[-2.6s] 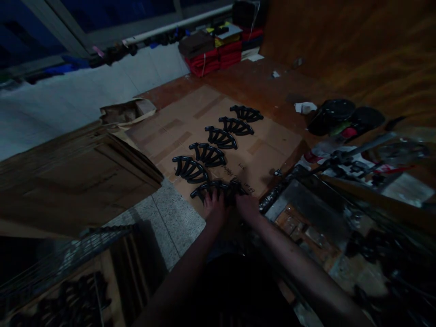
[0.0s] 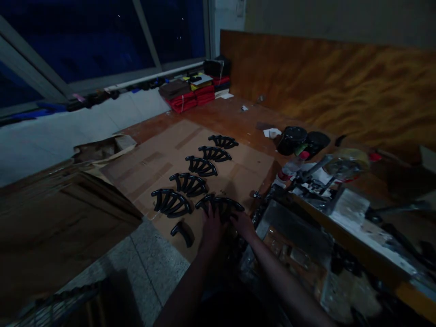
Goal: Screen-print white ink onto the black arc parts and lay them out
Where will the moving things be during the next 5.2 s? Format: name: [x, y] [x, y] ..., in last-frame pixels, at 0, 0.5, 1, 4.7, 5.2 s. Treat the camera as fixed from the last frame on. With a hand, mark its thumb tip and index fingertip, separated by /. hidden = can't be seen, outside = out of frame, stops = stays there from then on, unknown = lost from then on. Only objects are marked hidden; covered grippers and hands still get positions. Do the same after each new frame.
bunch of black arc parts: [220, 205] [218, 207] [219, 206] [252, 155] [252, 155]

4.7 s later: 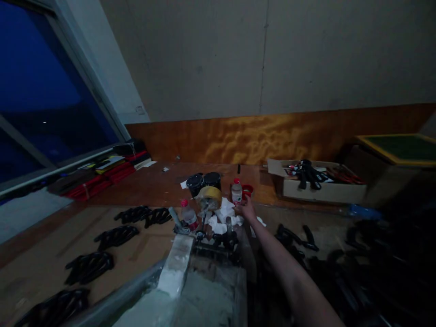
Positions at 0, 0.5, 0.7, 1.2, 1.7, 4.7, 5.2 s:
clear bottle with red cap: hidden [238, 193] [245, 195] [248, 247] [249, 255] [203, 216] [203, 216]
ink-stained squeegee: [176, 263] [176, 263] [176, 263] [176, 263] [176, 263] [185, 286] [191, 285]

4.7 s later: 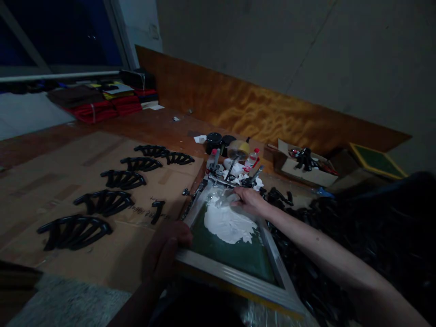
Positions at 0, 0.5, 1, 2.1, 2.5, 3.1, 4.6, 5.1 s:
ink-stained squeegee: [227, 198] [234, 197] [231, 199] [252, 212] [241, 199] [231, 201] stops
right hand: [234, 204]/[231, 200] [239, 204]/[241, 200] [238, 205]/[240, 200] [260, 215]/[255, 213] [248, 205]/[251, 203] [238, 207]/[238, 203] [240, 204]/[241, 200] [233, 206]/[233, 200]

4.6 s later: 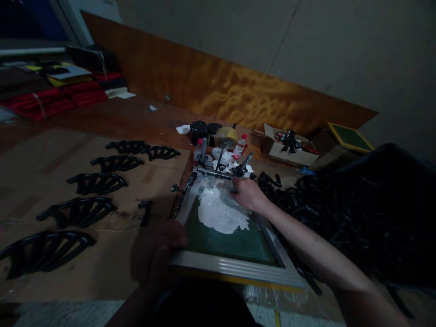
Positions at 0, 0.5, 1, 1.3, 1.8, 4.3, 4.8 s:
aluminium printing screen with green mesh: [226, 228] [227, 229] [235, 198] [229, 206] [216, 230] [236, 192] [233, 190]
ink-stained squeegee: [225, 189] [223, 190] [230, 174] [228, 175] [218, 200] [225, 169] [225, 169]
black arc part: hidden hidden [213, 246] hidden hidden [127, 216] [130, 222]
black arc part: hidden hidden hidden hidden hidden [275, 228] [208, 227]
left hand: [165, 244]/[185, 244] [165, 245]/[185, 244] [171, 187]/[198, 192] [161, 209]/[188, 207] [176, 256]/[177, 243] [142, 214]/[139, 220] [164, 189]/[171, 194]
right hand: [233, 193]/[234, 189] [227, 196]/[226, 191] [233, 178]/[231, 164] [232, 183]/[232, 175] [223, 209]/[221, 206] [274, 230]/[277, 229] [211, 233]/[204, 227]

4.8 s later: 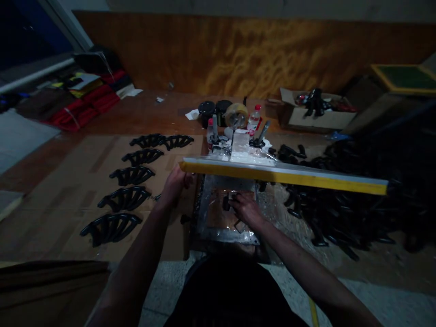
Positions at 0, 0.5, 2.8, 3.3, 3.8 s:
aluminium printing screen with green mesh: [252, 167] [241, 207] [255, 166] [255, 166] [244, 205]
black arc part: [231, 202] hidden [151, 207] stops
black arc part: hidden hidden [290, 197] [234, 201] hidden
left hand: [185, 171]/[191, 176] [206, 208]/[204, 197] [161, 204]/[160, 206] [179, 177]/[184, 185] [199, 198]/[207, 194]
right hand: [234, 208]/[227, 203] [264, 176]/[265, 167] [289, 197]/[290, 198] [246, 207]/[237, 200] [276, 186]/[271, 183]

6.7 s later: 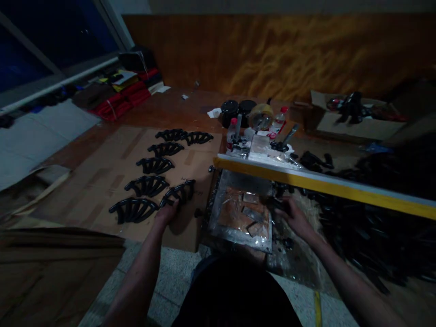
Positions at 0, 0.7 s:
aluminium printing screen with green mesh: [279, 170] [267, 205]
right hand: [278, 209]/[275, 201] [293, 195]/[286, 198]

